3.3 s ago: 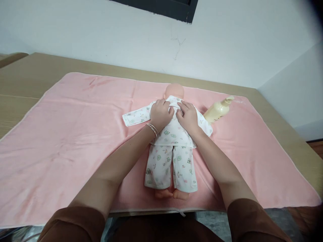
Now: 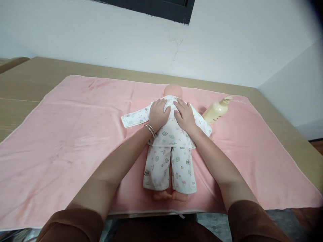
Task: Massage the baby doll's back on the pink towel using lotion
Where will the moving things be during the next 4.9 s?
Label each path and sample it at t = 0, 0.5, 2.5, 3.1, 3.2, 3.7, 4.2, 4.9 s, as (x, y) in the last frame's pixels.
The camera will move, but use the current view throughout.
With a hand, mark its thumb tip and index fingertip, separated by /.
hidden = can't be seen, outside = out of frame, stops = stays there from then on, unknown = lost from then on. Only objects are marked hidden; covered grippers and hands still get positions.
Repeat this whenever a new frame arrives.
baby doll in white patterned pajamas: (172, 138) (171, 137) (172, 136) (173, 136) (172, 136) (172, 136) (175, 136) (181, 138)
left hand: (168, 107)/(168, 101) (168, 106)/(168, 101) (179, 177)/(179, 181) (180, 177)/(182, 183) (180, 178)/(183, 183) (174, 177)/(183, 183) (178, 175)/(186, 184) (227, 94)/(224, 98)

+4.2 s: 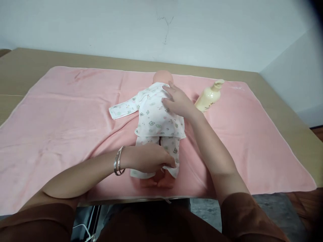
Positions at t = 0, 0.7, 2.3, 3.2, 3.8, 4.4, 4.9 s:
left hand: (162, 164)/(171, 173) (211, 76)/(211, 82) (136, 70)/(164, 78) unknown

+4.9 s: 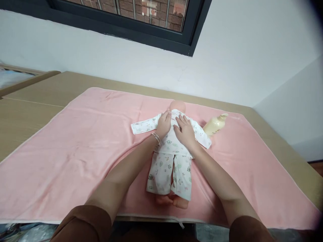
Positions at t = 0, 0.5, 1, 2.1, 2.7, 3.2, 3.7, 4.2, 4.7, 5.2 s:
left hand: (170, 112)/(174, 113) (169, 114)/(174, 114) (170, 114)/(174, 115) (176, 119)/(177, 116) stops
right hand: (175, 125)/(175, 117) (177, 125)/(175, 118) (177, 126)/(175, 118) (181, 120)/(179, 115) stops

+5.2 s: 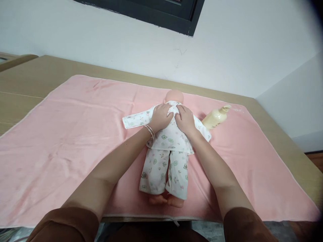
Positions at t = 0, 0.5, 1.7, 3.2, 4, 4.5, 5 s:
right hand: (177, 113)/(175, 106) (178, 114)/(175, 108) (179, 114)/(175, 107) (178, 113)/(179, 112) (178, 113)/(177, 106) stops

